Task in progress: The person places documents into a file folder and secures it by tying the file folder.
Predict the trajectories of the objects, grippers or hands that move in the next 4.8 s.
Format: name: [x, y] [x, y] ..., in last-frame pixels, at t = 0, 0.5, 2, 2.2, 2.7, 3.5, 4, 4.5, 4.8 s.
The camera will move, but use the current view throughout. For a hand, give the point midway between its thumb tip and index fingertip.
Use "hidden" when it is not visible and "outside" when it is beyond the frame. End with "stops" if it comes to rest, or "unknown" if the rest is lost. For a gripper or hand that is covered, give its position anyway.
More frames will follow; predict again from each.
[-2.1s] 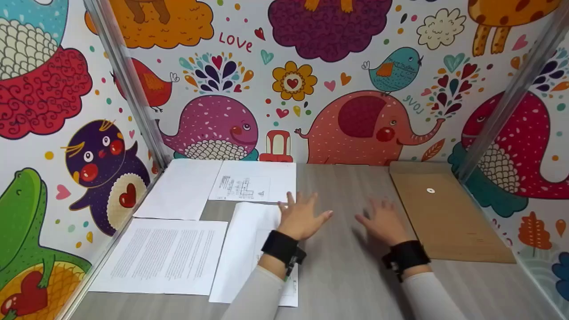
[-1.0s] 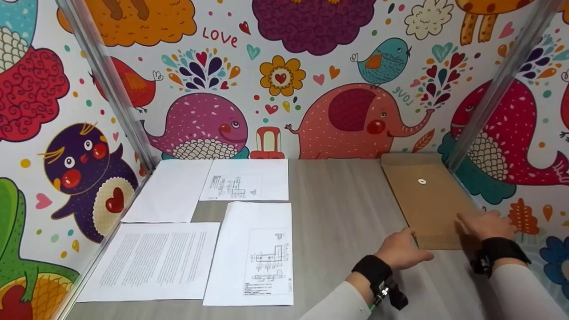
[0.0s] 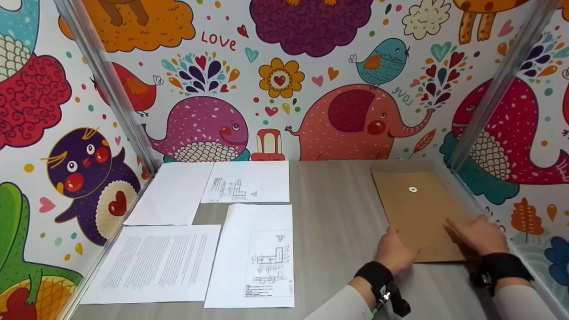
brown paper file folder: [424, 211] [408, 212] [423, 253] [418, 254] [418, 254] [417, 250] [416, 250] [420, 254] [420, 253]
left hand: [407, 244] [385, 234] [376, 280] [375, 287] [349, 263] [348, 278] [347, 281] [348, 280] [352, 277]
right hand: [464, 226] [456, 224] [365, 231] [360, 239] [364, 249] [355, 237] [354, 236] [361, 237] [371, 229]

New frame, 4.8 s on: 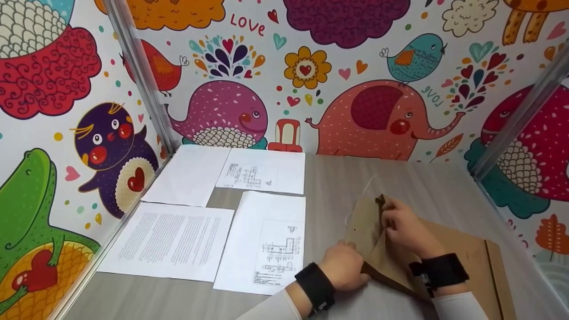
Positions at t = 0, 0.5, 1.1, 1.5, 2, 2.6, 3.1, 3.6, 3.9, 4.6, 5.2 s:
brown paper file folder: [436, 260] [432, 254] [431, 256] [432, 256] [427, 245] [421, 228] [422, 222] [419, 226] stops
left hand: [361, 276] [362, 272] [355, 274] [356, 273] [358, 275] [365, 274] [366, 274] [366, 275] [366, 274] [299, 212] [252, 218]
right hand: [386, 230] [384, 226] [370, 235] [372, 238] [371, 246] [378, 238] [390, 223] [381, 229] [378, 232] [369, 220] [296, 243]

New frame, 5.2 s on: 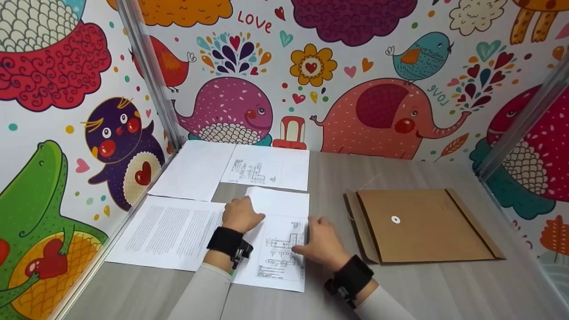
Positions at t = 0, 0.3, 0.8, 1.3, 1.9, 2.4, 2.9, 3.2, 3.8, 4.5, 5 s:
white document with technical drawing: [271, 237] [271, 237] [272, 236] [275, 230] [287, 206] [277, 184] [294, 193] [305, 214] [301, 219] [298, 201] [310, 201]
left hand: [256, 213] [254, 214] [252, 212] [254, 199] [261, 180] [244, 171] [247, 175] [250, 174] [263, 189] [259, 182] [268, 187]
right hand: [299, 238] [298, 244] [298, 252] [300, 241] [325, 207] [317, 215] [331, 205] [339, 217] [352, 210] [379, 238] [382, 240]

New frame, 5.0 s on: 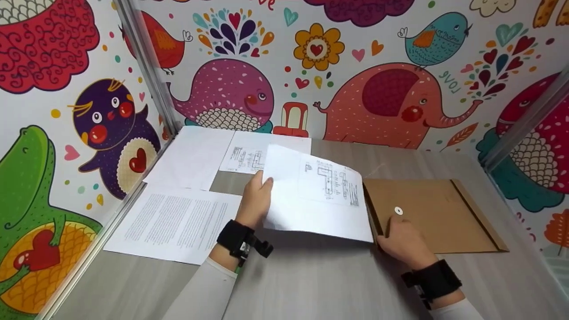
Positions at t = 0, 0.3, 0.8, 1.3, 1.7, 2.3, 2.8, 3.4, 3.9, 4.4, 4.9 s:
brown paper file folder: [426, 215] [422, 213] [421, 212] [416, 210] [417, 210] [419, 209] [417, 209] [413, 210] stops
white document with technical drawing: [315, 193] [313, 189] [313, 183] [310, 191] [316, 194] [323, 200] [319, 195] [335, 208] [340, 205] [346, 208] [327, 198]
left hand: [270, 177] [267, 175] [261, 171] [263, 177] [271, 178] [280, 186] [275, 185] [293, 197] [300, 191] [306, 189] [290, 181]
right hand: [386, 233] [383, 230] [381, 230] [381, 227] [384, 223] [388, 222] [386, 223] [383, 222] [377, 225] stops

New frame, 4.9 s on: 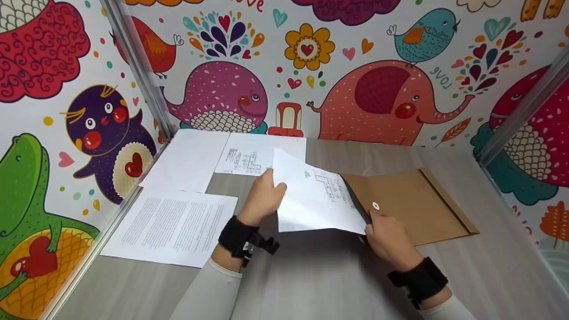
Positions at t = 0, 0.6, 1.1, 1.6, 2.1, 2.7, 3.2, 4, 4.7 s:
white document with technical drawing: [320, 197] [331, 205] [328, 201] [325, 198] [339, 206] [332, 198] [341, 203] [332, 197] [332, 201]
left hand: [283, 181] [295, 189] [290, 187] [289, 186] [303, 196] [294, 192] [305, 199] [297, 192] [293, 191]

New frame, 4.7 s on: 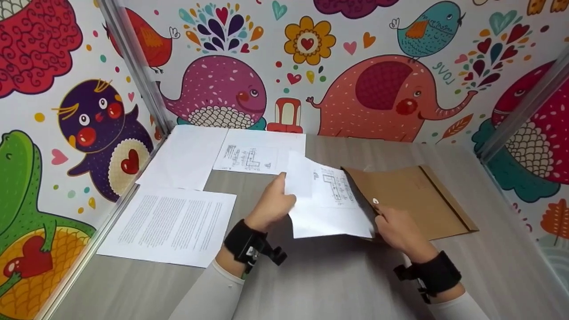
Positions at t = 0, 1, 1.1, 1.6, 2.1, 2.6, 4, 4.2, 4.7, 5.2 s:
brown paper file folder: [404, 203] [399, 203] [399, 203] [403, 197] [408, 193] [408, 192] [400, 193] [398, 193] stops
white document with technical drawing: [333, 199] [335, 198] [335, 198] [347, 205] [348, 204] [341, 197] [337, 194] [338, 197] [352, 204] [355, 203]
left hand: [293, 189] [298, 192] [297, 191] [307, 200] [308, 202] [302, 195] [293, 188] [297, 190] [312, 205] [320, 203]
right hand: [377, 213] [376, 213] [376, 214] [376, 213] [385, 204] [385, 203] [381, 202] [380, 203] [375, 207] [373, 206]

